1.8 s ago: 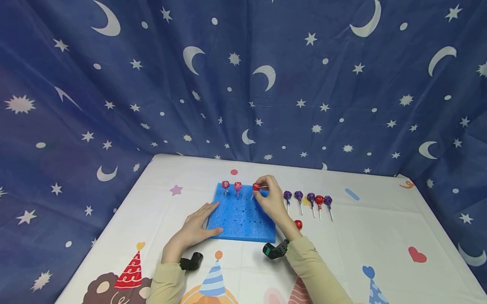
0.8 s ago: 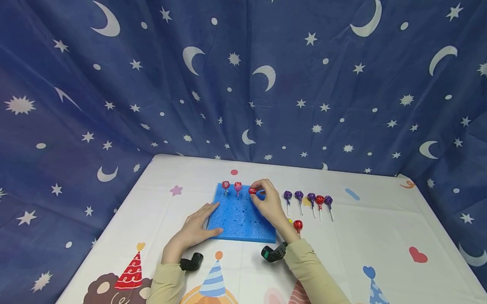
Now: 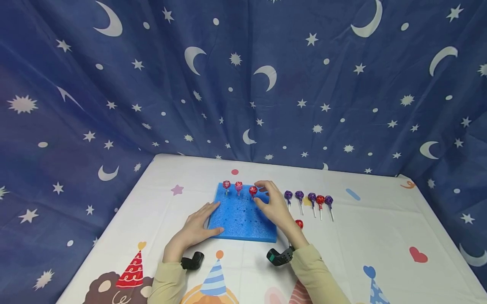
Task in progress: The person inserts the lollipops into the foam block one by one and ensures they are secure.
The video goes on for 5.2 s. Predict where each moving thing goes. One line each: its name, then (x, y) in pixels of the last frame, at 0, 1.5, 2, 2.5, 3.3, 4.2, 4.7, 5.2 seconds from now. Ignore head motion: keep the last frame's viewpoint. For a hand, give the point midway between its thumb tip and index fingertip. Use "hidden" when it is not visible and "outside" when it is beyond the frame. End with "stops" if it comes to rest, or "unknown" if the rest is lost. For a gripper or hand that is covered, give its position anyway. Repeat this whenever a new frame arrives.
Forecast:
red lollipop: (300, 225) (300, 225) (299, 225) (299, 225) (299, 225) (301, 220) (296, 215) (286, 208)
right hand: (254, 191) (289, 216) (296, 221) (295, 223) (295, 223) (298, 218) (292, 214) (283, 207)

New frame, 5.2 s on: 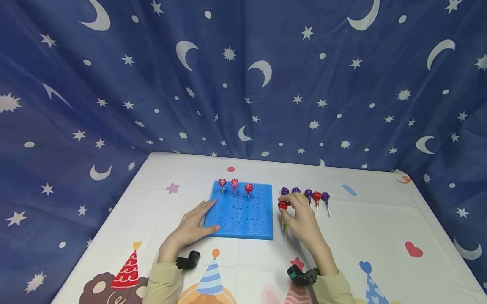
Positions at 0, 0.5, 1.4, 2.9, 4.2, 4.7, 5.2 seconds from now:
red lollipop: (282, 206) (276, 199) (268, 191) (262, 187) (260, 190) stops
right hand: (279, 205) (273, 199) (265, 190) (260, 186) (258, 189) (264, 192) (269, 198)

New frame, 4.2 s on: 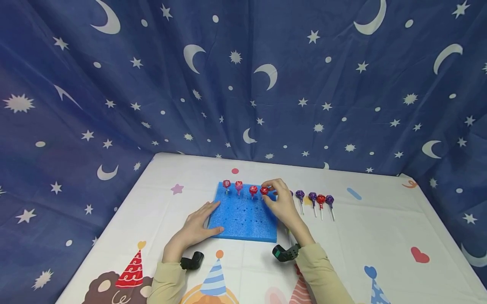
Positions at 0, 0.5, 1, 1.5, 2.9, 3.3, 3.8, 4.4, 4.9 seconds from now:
right hand: (262, 191) (268, 194) (273, 200) (280, 208) (285, 221) (285, 221) (285, 220) stops

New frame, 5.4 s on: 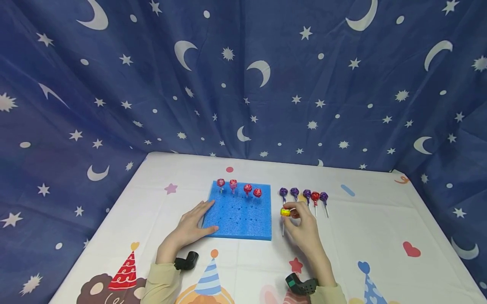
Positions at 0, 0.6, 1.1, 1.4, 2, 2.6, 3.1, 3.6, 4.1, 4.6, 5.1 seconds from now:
yellow lollipop: (285, 214) (281, 208) (274, 205) (269, 202) (263, 197) (261, 198) (257, 200) stops
right hand: (282, 212) (278, 208) (272, 204) (268, 201) (262, 196) (260, 198) (256, 200) stops

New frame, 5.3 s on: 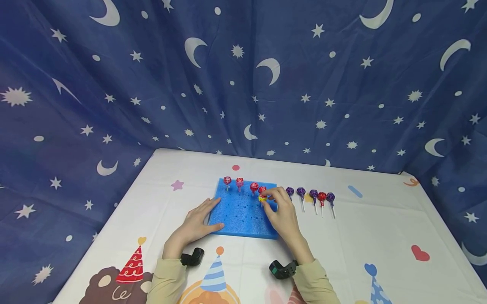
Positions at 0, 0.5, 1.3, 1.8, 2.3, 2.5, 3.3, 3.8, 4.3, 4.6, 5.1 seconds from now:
right hand: (262, 199) (264, 199) (277, 194) (293, 193) (308, 191) (314, 191) (331, 194) (331, 195) (329, 195) (329, 196) (333, 197)

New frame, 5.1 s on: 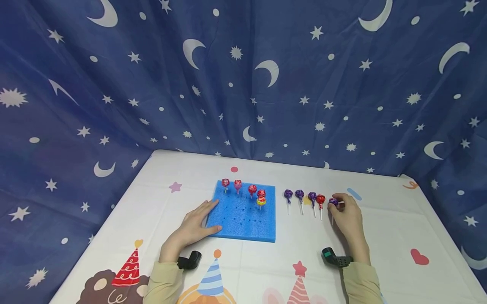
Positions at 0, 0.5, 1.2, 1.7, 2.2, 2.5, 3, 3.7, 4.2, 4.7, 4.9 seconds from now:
purple lollipop: (333, 203) (329, 201) (308, 200) (297, 201) (282, 200) (273, 199) (258, 197) (251, 199) stops
right hand: (332, 199) (327, 199) (307, 199) (296, 201) (280, 199) (271, 198) (255, 196) (248, 198) stops

